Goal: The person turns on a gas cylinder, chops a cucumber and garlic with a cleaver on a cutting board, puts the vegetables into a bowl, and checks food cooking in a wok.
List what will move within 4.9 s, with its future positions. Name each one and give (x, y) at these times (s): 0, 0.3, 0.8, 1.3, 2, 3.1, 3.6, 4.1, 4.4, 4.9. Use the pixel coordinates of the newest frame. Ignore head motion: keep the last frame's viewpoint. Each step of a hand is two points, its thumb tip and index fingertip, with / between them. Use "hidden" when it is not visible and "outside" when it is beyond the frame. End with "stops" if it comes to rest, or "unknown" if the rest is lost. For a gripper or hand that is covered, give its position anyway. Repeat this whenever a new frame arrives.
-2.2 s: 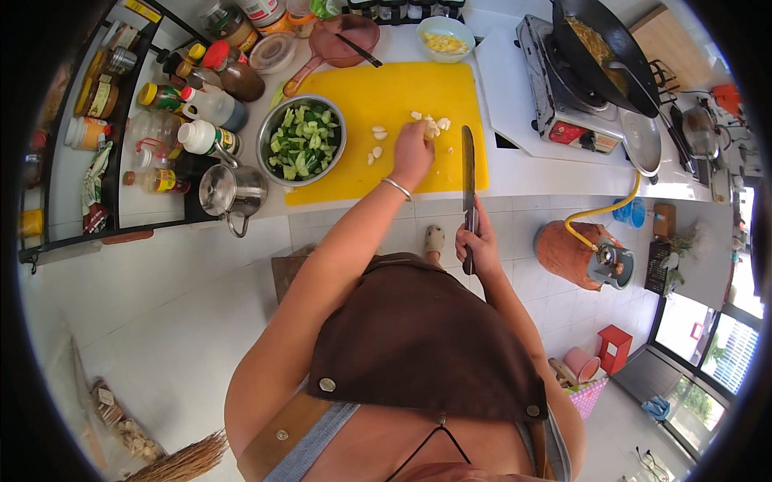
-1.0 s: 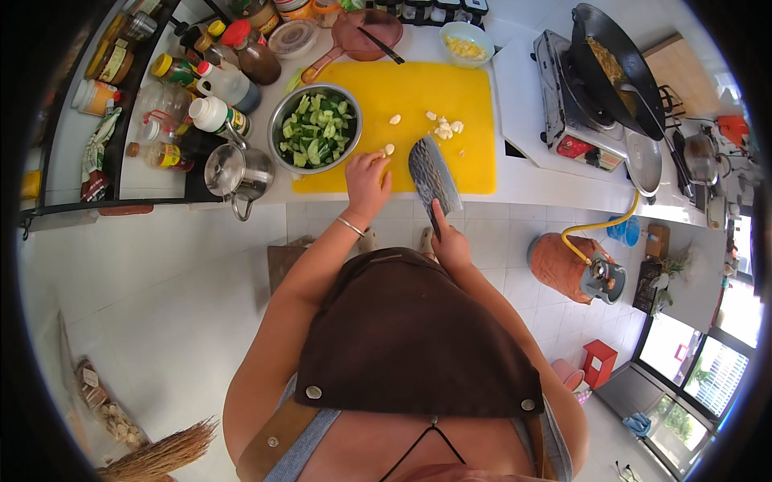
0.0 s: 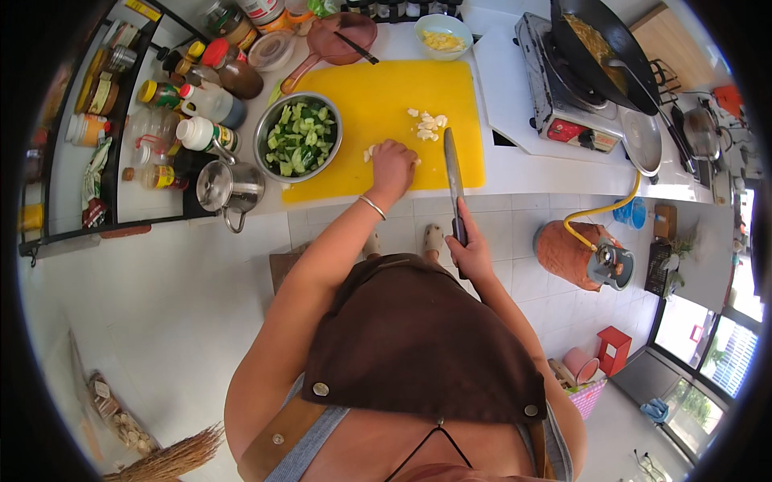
cleaver with dark handle: (455, 181) (442, 165) (429, 178) (473, 175) (461, 146) (435, 116) (424, 120) (412, 125) (410, 126) (405, 133)
pile of garlic pieces: (428, 124) (428, 124) (428, 124) (430, 124) (431, 126) (433, 138) (424, 140) (424, 135) stops
peeled garlic clove: (416, 161) (412, 164) (412, 164) (424, 134) hidden hidden hidden hidden hidden hidden
left hand: (410, 160)/(411, 156) (387, 173)/(385, 162) (383, 186)/(383, 180) (416, 137)/(416, 128) (416, 123)/(420, 110) (426, 131)/(427, 131) (415, 144)/(419, 139) (412, 143)/(415, 143) (393, 152)/(395, 143) (372, 167)/(372, 151)
right hand: (450, 238)/(461, 201) (441, 233)/(445, 197) (440, 234)/(441, 193) (467, 217)/(478, 180) (467, 175)/(467, 167) (447, 147)/(453, 148) (439, 151)/(446, 149) (431, 156)/(437, 154) (429, 157)/(435, 156) (427, 163)/(432, 163)

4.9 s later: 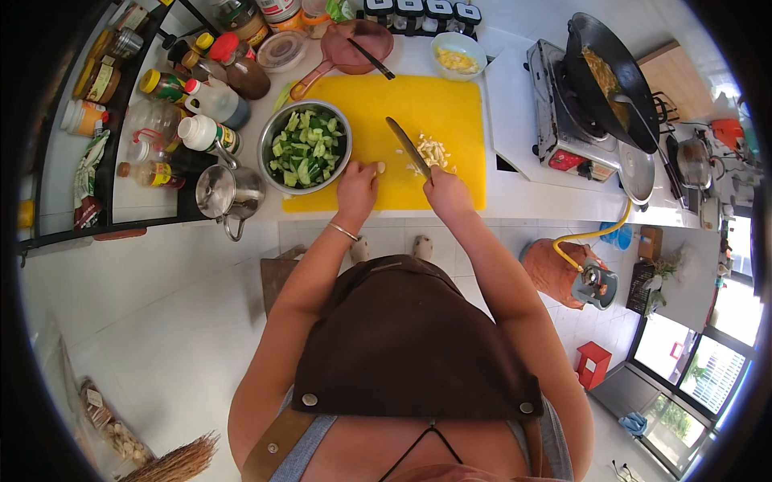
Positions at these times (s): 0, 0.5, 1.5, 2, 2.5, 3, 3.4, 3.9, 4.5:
cleaver with dark handle: (411, 151) (427, 159) (440, 162) (460, 160) (483, 194) (454, 202) (468, 187) (457, 194) (460, 191)
pile of garlic pieces: (431, 154) (431, 154) (415, 151) (414, 150) (413, 143) stops
peeled garlic clove: (380, 166) (392, 168) hidden hidden hidden hidden (436, 174) stops
left hand: (375, 182)/(376, 166) (396, 174)/(396, 162) (374, 178)/(378, 171) (404, 156)/(408, 150) (446, 185)/(453, 178) (421, 177)/(423, 170) (381, 195)/(382, 191) (370, 209)/(371, 206) (355, 222)/(356, 220)
right hand: (430, 183)/(435, 183) (439, 195)/(440, 180) (436, 187)/(435, 177) (457, 193)/(457, 185) (474, 244)/(488, 216) (449, 251)/(449, 226) (452, 246)/(456, 214) (450, 240)/(458, 208) (450, 237)/(455, 203)

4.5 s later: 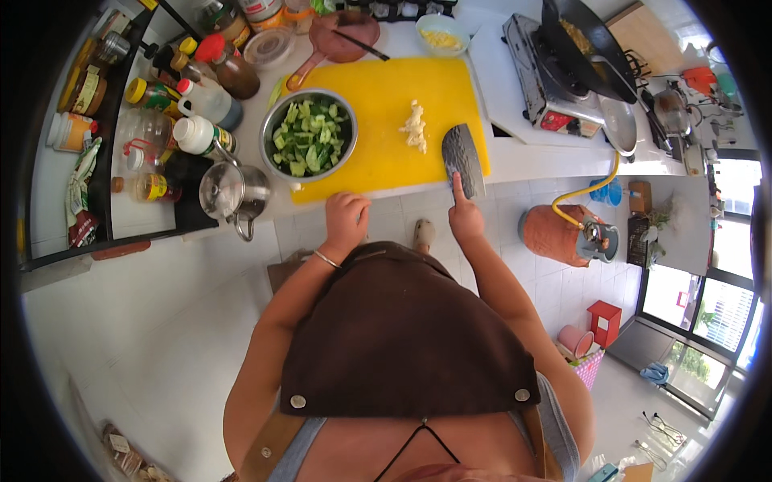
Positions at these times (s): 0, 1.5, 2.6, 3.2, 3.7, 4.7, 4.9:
cleaver with dark handle: (462, 164) (468, 137) (459, 135) (449, 134) (443, 132) (422, 121) (418, 119)
left hand: (368, 206)/(369, 204) (427, 149)/(431, 144) (445, 149)/(447, 145) (444, 148)/(446, 147) (439, 148)/(442, 147) (411, 140)/(412, 132) (413, 140)/(415, 136)
right hand: (459, 209)/(459, 176) (481, 171)/(477, 155) (472, 167)/(471, 165) (466, 162)/(465, 162) (459, 162)/(461, 163) (437, 149)/(440, 150) (434, 150)/(437, 151)

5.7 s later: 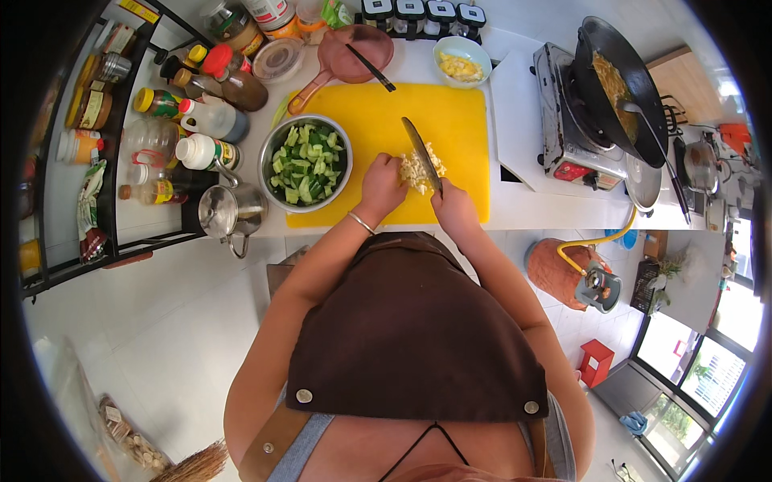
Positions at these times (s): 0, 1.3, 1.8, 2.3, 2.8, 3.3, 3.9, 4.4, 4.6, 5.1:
cleaver with dark handle: (422, 155) (414, 162) (419, 162) (428, 162) (442, 157) (432, 158) (421, 162) (423, 163) (430, 162) (448, 159)
left hand: (403, 178)/(402, 162) (407, 172)/(407, 172) (403, 181)/(403, 175) (409, 186)/(404, 173) (408, 173)/(408, 158) (413, 179)/(412, 167) (402, 180)/(405, 170) (401, 186)/(401, 176) (412, 194)/(412, 184) (433, 216)/(440, 207)
right hand: (435, 191)/(438, 189) (432, 196)/(435, 194) (434, 197)/(437, 196) (442, 195)/(445, 195) (452, 191)/(455, 189) (444, 191)/(449, 191) (438, 197)/(441, 195) (438, 200)/(442, 197) (442, 197)/(446, 196) (457, 194)/(460, 192)

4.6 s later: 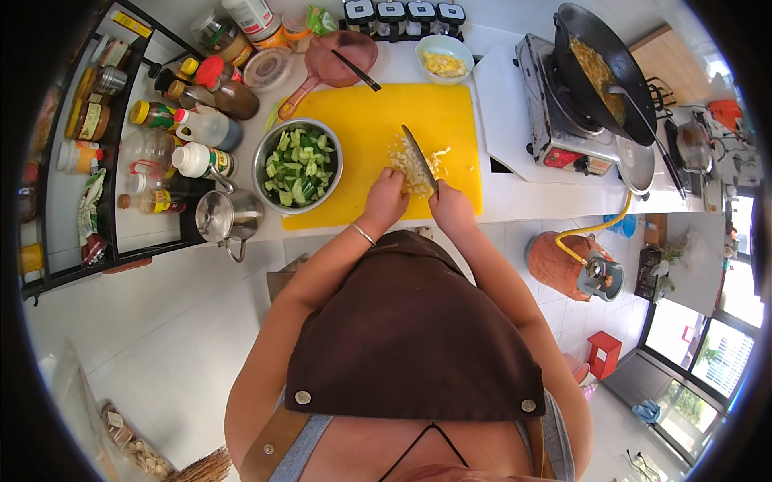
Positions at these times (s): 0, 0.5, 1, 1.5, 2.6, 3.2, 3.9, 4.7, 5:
cleaver with dark handle: (421, 159) (438, 155) (449, 156) (451, 155) (394, 175) (421, 158) (439, 155) (413, 157) (408, 159)
left hand: (405, 192)/(404, 181) (427, 212)/(433, 203) (403, 191)/(405, 186) (397, 192)/(396, 189) (384, 196)/(384, 193) (401, 186)/(403, 174) (391, 193)/(392, 184) (388, 196)/(388, 187) (388, 198)/(389, 189)
right hand: (435, 192)/(438, 191) (449, 189)/(453, 187) (458, 190)/(460, 188) (456, 192)/(460, 188) (417, 205)/(420, 203) (439, 190)/(441, 190) (453, 189)/(455, 186) (430, 189)/(435, 189) (428, 192)/(431, 192)

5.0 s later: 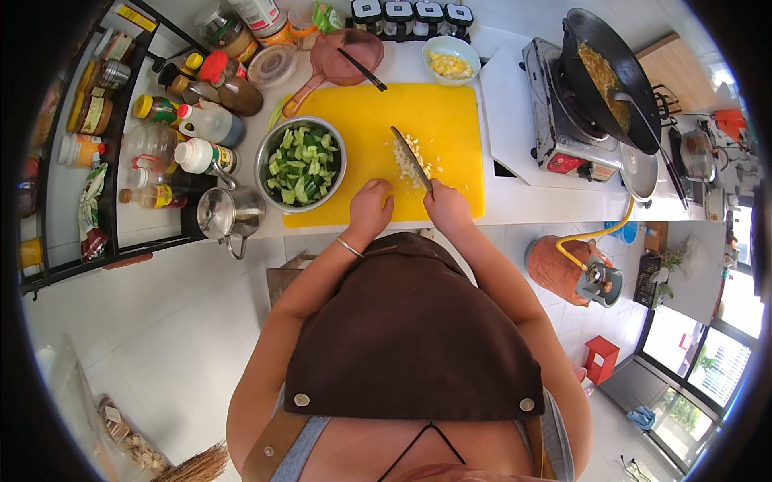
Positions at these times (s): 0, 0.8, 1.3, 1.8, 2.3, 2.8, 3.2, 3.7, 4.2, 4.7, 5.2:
cleaver with dark handle: (411, 159) (402, 166) (409, 158) (418, 157) (429, 158) (422, 160) (417, 163) (419, 163) (403, 171) (406, 170) (415, 163)
left hand: (390, 197)/(391, 188) (389, 198)/(391, 188) (387, 198)/(387, 189) (384, 192)/(382, 180) (382, 147)/(384, 133) (392, 171)/(400, 162) (387, 181)/(388, 165) (392, 176)/(401, 164) (373, 187)/(375, 179) stops

